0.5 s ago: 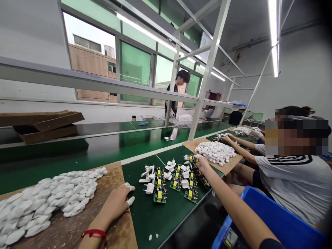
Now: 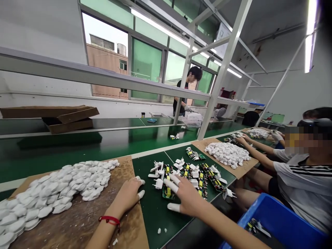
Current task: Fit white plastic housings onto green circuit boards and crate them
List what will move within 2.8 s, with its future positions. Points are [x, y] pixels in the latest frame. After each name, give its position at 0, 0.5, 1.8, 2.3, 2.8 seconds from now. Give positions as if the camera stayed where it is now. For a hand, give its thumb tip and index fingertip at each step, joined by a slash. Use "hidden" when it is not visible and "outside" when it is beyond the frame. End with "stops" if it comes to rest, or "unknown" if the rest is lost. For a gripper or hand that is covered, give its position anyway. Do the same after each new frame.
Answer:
long green circuit board strip with white plugs: [168, 180] [176, 158] [130, 164] [135, 166] [140, 167]
left hand: [140, 190]/[144, 185] [138, 184]/[143, 185] [120, 169]/[120, 163] [127, 162]/[125, 163] [135, 169]/[129, 164]
right hand: [171, 205]/[164, 180] [181, 153]/[180, 151] unknown

